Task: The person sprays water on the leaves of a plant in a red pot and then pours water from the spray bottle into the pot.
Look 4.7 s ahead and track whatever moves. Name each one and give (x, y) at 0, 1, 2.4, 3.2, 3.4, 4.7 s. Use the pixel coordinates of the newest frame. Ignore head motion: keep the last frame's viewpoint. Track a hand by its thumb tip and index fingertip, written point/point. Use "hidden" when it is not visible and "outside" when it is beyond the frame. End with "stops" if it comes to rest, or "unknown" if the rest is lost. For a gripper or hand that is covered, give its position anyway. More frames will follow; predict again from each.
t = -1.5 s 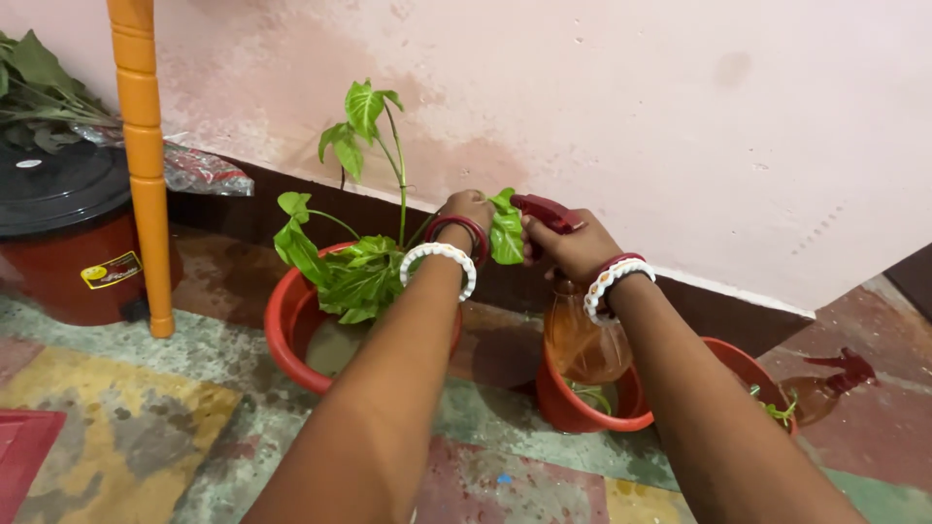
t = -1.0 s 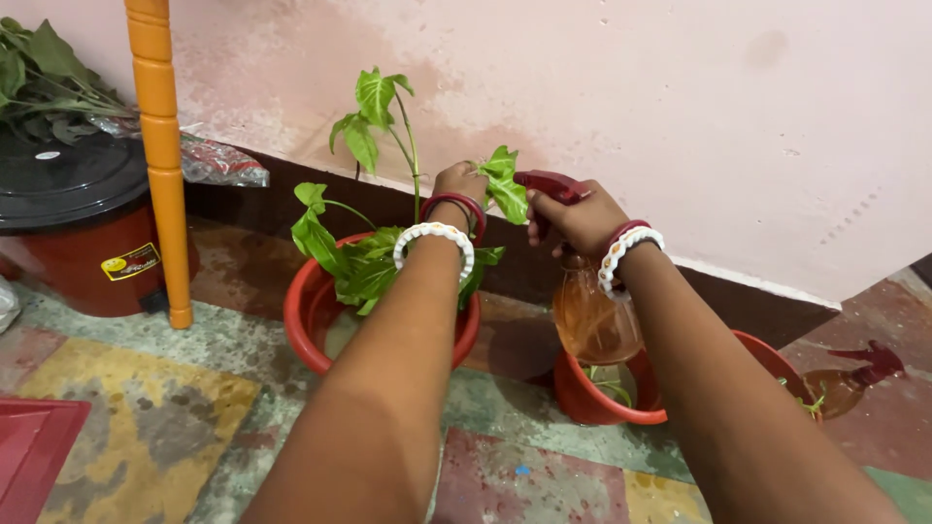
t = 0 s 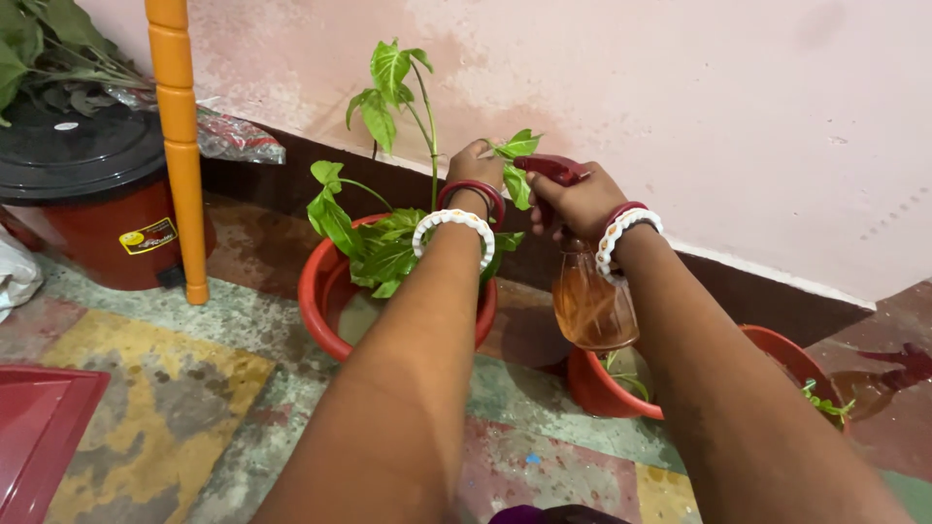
left hand: (497, 158)/(497, 144) (507, 153)/(499, 143) (532, 153)/(508, 140) (521, 163)/(518, 159) stops
right hand: (530, 179)/(525, 191) (537, 182)/(532, 195) (559, 181)/(545, 178) (552, 195)/(539, 182) (555, 190)/(542, 201) (548, 188)/(544, 214)

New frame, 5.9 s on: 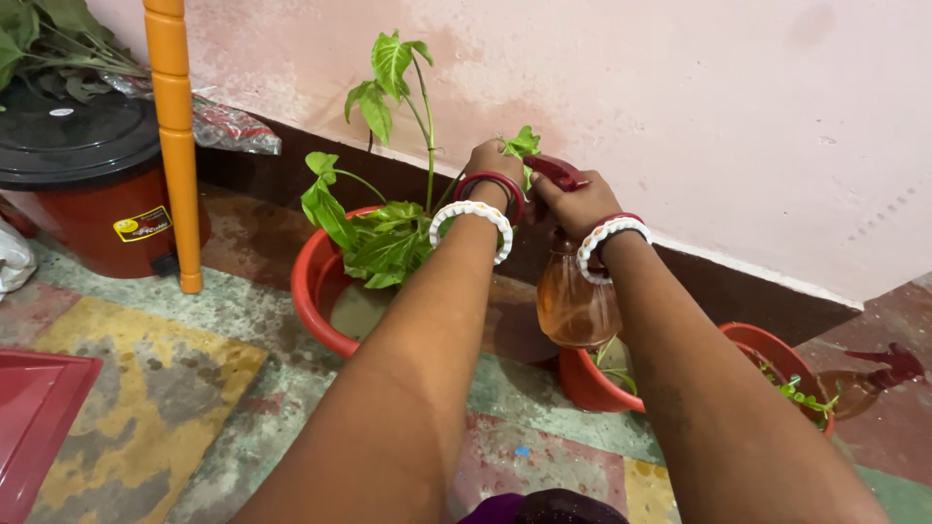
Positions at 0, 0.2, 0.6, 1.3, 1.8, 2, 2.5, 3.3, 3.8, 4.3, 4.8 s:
amber spray bottle with dark red trigger: (572, 274) (573, 273) (575, 276) (580, 279) (582, 275) (587, 278) (594, 284) (613, 309) (605, 303) (600, 300) (596, 297)
right hand: (533, 175)/(531, 202) (535, 175)/(532, 202) (534, 178)/(528, 197) (535, 178)/(529, 198) (543, 176)/(533, 170) (545, 176)/(541, 193) (550, 183)/(549, 206) (562, 213)/(558, 226) (560, 206)/(552, 220) (554, 202)/(541, 191) (547, 203)/(542, 219)

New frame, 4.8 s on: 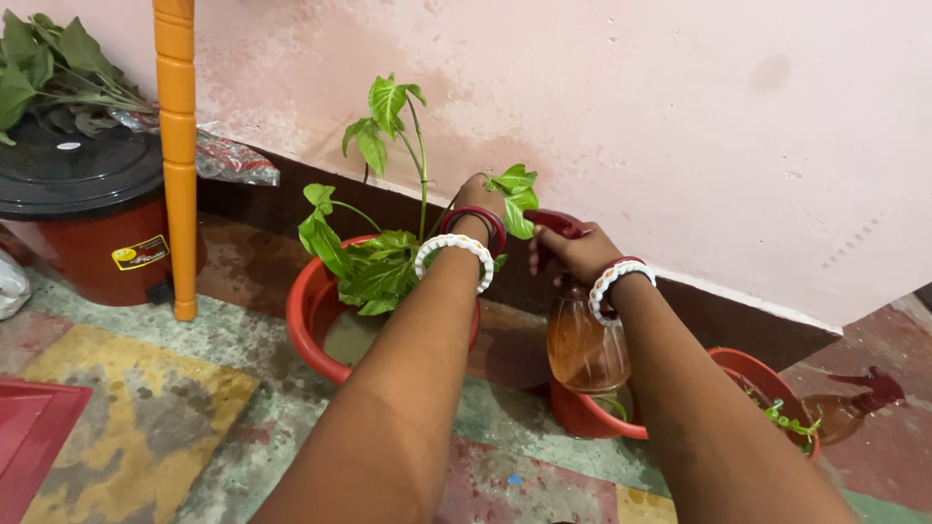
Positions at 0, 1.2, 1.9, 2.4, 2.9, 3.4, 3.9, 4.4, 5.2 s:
amber spray bottle with dark red trigger: (582, 320) (536, 345) (461, 380) (473, 404) (469, 426) (457, 426) (467, 425) (463, 431) (452, 431)
left hand: (492, 192)/(494, 186) (452, 196)/(457, 208) (420, 264)/(412, 271) (438, 281)/(428, 267) (426, 298)/(435, 289) (424, 293)/(433, 279) (422, 297)/(429, 280) (419, 301)/(433, 286) (421, 297)/(436, 294)
right hand: (534, 230)/(530, 245) (492, 251)/(487, 265) (435, 289)/(430, 305) (443, 312)/(439, 328) (444, 334)/(442, 340) (431, 338)/(428, 344) (451, 334)/(449, 344) (434, 341)/(436, 361) (424, 347)/(421, 354)

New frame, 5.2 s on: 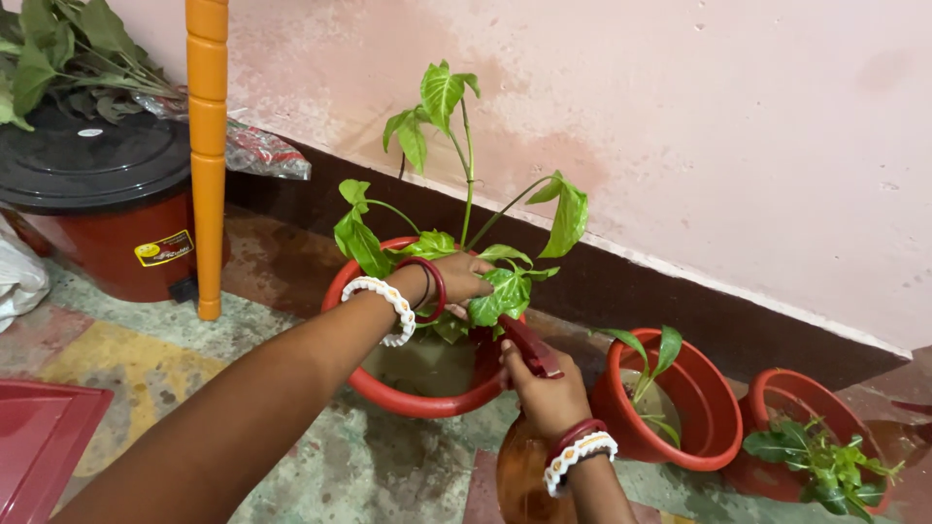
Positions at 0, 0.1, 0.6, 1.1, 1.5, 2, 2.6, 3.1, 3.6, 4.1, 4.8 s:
amber spray bottle with dark red trigger: (534, 441) (535, 442) (534, 443) (531, 437) (523, 434) (495, 427) (488, 427) (483, 429) (491, 429) (487, 434) (475, 438)
left hand: (493, 292)/(505, 289) (493, 292)/(505, 290) (494, 288)/(506, 286) (488, 289)/(499, 286) (492, 283)/(498, 285) (473, 240)/(482, 246) (455, 294)/(457, 289) (442, 292)/(448, 285) (437, 290)/(445, 286) (449, 282)/(458, 287) (442, 276)/(454, 280)
right hand: (504, 351)/(498, 356) (506, 350)/(501, 353) (517, 345)/(511, 353) (528, 344)/(516, 358) (513, 342)/(504, 356) (473, 338)/(466, 347) (466, 333)/(462, 338) (458, 339)/(455, 341) (468, 337)/(464, 349) (463, 345)/(457, 349) (446, 353)/(441, 349)

